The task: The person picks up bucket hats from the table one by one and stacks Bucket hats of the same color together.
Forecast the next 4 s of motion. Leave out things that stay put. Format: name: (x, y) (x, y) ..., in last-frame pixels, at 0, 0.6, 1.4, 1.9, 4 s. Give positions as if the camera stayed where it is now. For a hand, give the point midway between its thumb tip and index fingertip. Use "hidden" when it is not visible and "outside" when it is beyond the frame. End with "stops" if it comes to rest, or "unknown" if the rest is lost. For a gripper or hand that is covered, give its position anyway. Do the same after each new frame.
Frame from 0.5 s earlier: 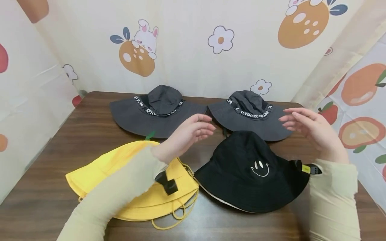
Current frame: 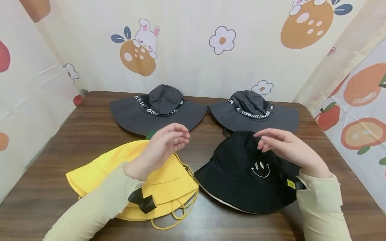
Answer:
gray bucket hat with lettered band: (160, 110) (160, 110) (160, 110) (162, 109) (179, 74)
left hand: (184, 132) (131, 85) (112, 106) (125, 102) (152, 75)
right hand: (261, 140) (240, 154) (236, 157) (235, 157) (247, 107)

